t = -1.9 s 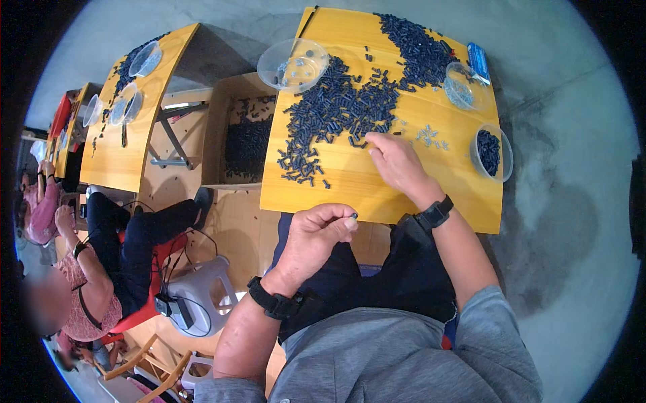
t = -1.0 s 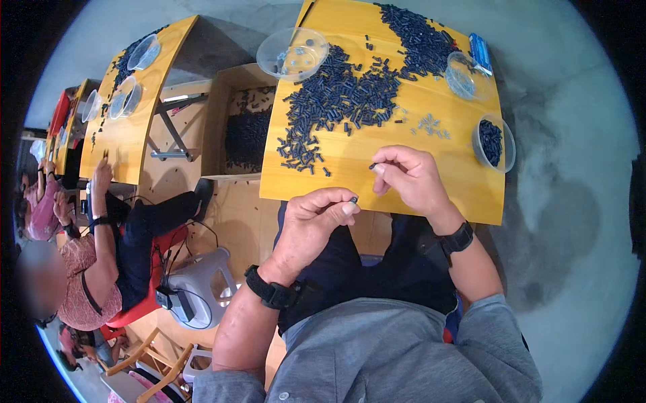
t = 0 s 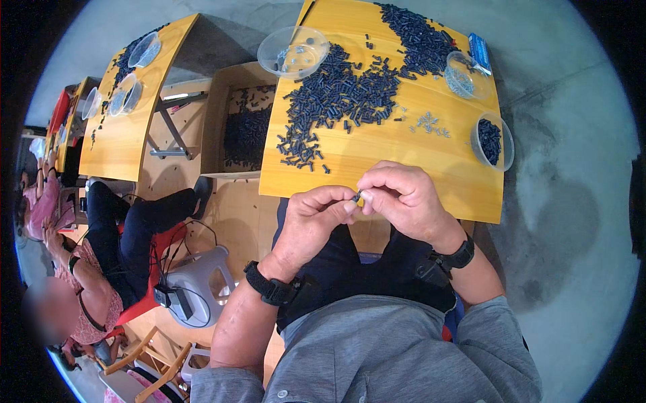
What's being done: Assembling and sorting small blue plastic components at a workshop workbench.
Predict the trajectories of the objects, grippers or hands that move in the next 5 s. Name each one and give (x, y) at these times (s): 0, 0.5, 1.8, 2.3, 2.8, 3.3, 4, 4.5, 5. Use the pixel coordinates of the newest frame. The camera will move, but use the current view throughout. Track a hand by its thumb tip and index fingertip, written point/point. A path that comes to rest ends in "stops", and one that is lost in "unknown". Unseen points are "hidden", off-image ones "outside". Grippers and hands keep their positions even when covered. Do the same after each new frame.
left hand: (350, 204)/(356, 196) (350, 204)/(355, 198) (360, 206)/(367, 202) (361, 208)/(368, 204) (362, 210)/(370, 209) (361, 207)/(370, 202) (363, 212)/(370, 203) (357, 207)/(365, 198) (359, 207)/(366, 201)
right hand: (368, 192)/(362, 191) (365, 196)/(362, 192) (374, 201)/(370, 197) (377, 198)/(371, 197) (373, 202)/(366, 206) (371, 196)/(367, 203) (375, 178)/(369, 226) (363, 195)/(361, 201) (368, 190)/(366, 201)

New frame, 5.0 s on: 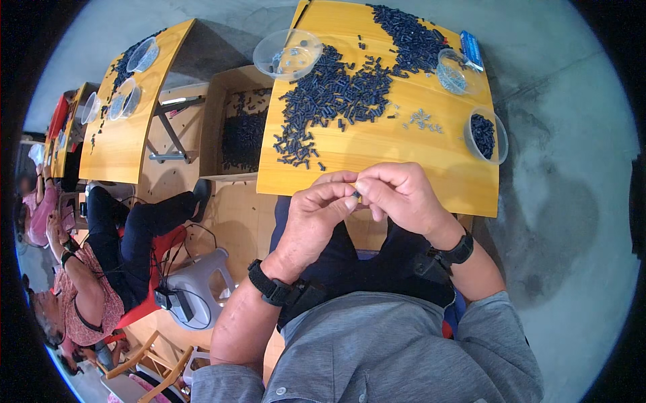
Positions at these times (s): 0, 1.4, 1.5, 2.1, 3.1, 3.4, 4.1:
small dark blue plastic housing: (355, 194) hidden hidden (354, 194) hidden hidden (364, 204)
small dark blue plastic lever: hidden hidden hidden (357, 189) hidden hidden (366, 201)
left hand: (353, 201)/(361, 195) (356, 204)/(362, 198) (355, 204)/(362, 197) (351, 202)/(356, 196) (352, 204)/(361, 198) (353, 204)/(362, 197) (360, 209)/(365, 209)
right hand: (361, 184)/(360, 195) (360, 189)/(358, 197) (360, 189)/(359, 197) (368, 171)/(362, 190) (354, 188)/(357, 198) (358, 184)/(360, 197) (367, 179)/(369, 227)

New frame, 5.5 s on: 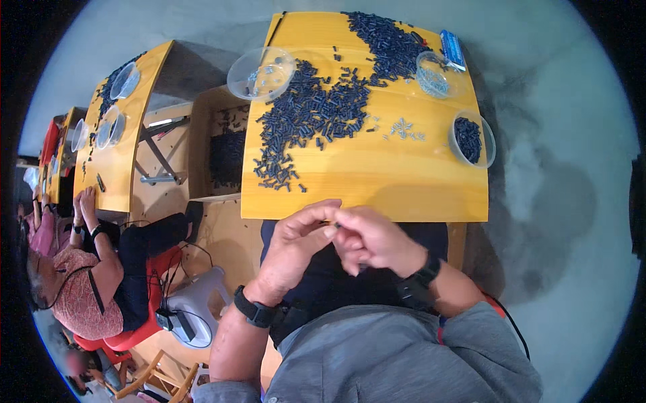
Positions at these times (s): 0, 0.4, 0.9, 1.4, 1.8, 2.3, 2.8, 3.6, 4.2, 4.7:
small dark blue plastic housing: hidden hidden hidden hidden (324, 151) (319, 210) (319, 208) (317, 203) (309, 209) (318, 211)
left hand: (331, 229)/(339, 211) (320, 218)/(322, 209) (317, 217)/(317, 211) (316, 217)/(315, 211) (311, 214)/(312, 209) (308, 207)/(319, 211) (310, 209)/(320, 208) (314, 208)/(323, 201) (309, 214)/(315, 211) (315, 215)/(322, 214)
right hand: (338, 208)/(341, 238) (462, 130)/(467, 138) (342, 138)/(349, 140) (320, 141)/(330, 142) (328, 158)/(329, 161) (326, 207)/(324, 207) (326, 216)/(322, 210) (327, 213)/(329, 212) (386, 148)/(387, 148) (385, 130)/(385, 131)

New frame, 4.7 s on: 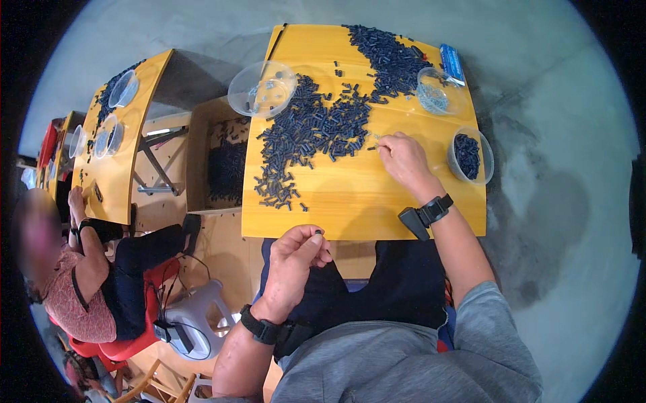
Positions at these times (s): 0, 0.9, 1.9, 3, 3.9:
small dark blue plastic housing: (319, 232) (325, 231) (333, 241) (327, 236) (329, 237)
tiny metal spring: hidden (366, 174) hidden (327, 237) hidden
left hand: (317, 236)/(323, 235) (322, 237)/(328, 231) (332, 245)/(336, 240) (327, 242)/(333, 239) (325, 243)/(330, 238)
right hand: (384, 148)/(385, 149) (372, 171)/(371, 174) (339, 235)/(334, 236) (337, 241)/(334, 239) (311, 165)/(318, 164)

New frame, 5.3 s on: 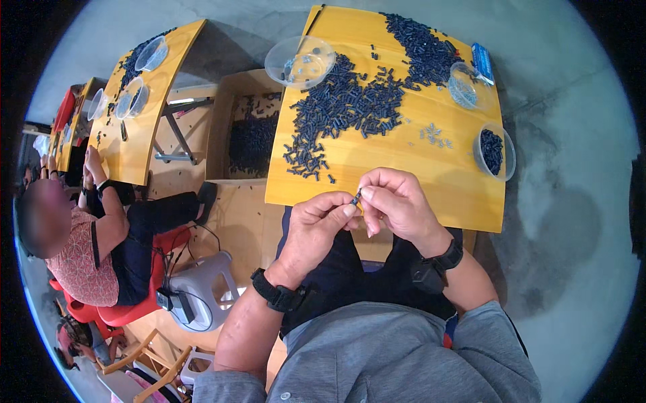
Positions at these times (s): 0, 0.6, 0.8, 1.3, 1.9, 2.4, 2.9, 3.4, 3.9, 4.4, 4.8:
small dark blue plastic housing: (354, 201) (355, 205) (354, 204) (357, 207) (357, 208) (356, 206) (359, 210) (360, 212) (361, 214) (356, 214) (363, 219)
small dark blue plastic lever: (358, 194) (359, 200) (357, 199) (360, 201) (359, 202) (359, 198) (369, 201) (366, 208) (365, 209) (358, 210) (366, 216)
left hand: (352, 208)/(357, 203) (352, 211)/(358, 208) (352, 210)/(356, 207) (354, 213)/(358, 209) (354, 214)/(358, 210) (354, 213)/(357, 209) (354, 215)/(359, 210) (355, 217)/(360, 213) (357, 218)/(361, 215) (353, 217)/(359, 215) (361, 222)/(367, 222)
right hand: (367, 188)/(361, 195) (366, 195)/(361, 201) (365, 194)/(359, 199) (368, 198)/(365, 201) (365, 198)/(363, 201) (369, 195)/(366, 199) (378, 194)/(376, 199) (374, 202)/(372, 208) (374, 204)/(371, 209) (364, 205)/(362, 211) (370, 209)/(367, 215)

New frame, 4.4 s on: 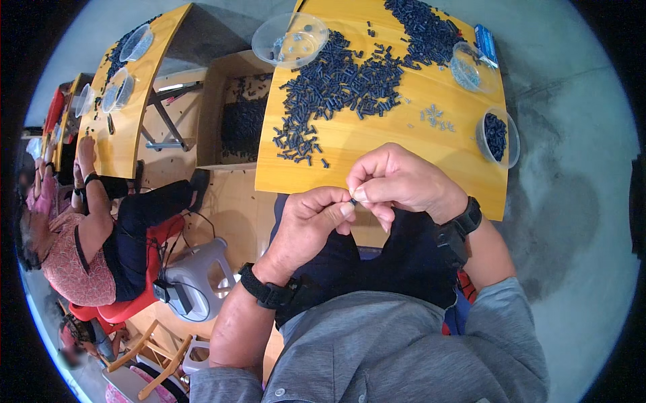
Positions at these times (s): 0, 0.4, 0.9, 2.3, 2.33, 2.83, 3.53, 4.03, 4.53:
small dark blue plastic housing: (352, 203) (360, 209) hidden (364, 203) (363, 202) (364, 205) (365, 201) (365, 205) (362, 210)
small dark blue plastic lever: (354, 199) (363, 207) hidden (367, 199) (366, 200) (367, 198) (368, 196) (366, 202) hidden
left hand: (349, 206)/(356, 204) (358, 212)/(364, 211) (358, 208)/(366, 205) (361, 210)/(364, 203) (361, 210)/(363, 203) (362, 209)/(368, 205) (363, 208)/(367, 202) (361, 210)/(369, 209) (361, 215)/(372, 214)
right hand: (361, 194)/(358, 200) (367, 199)/(364, 205) (369, 195)/(364, 202) (373, 189)/(369, 197) (372, 191)/(368, 197) (372, 196)/(367, 204) (378, 170)/(363, 217) (371, 178)/(371, 228) (359, 187)/(362, 226)

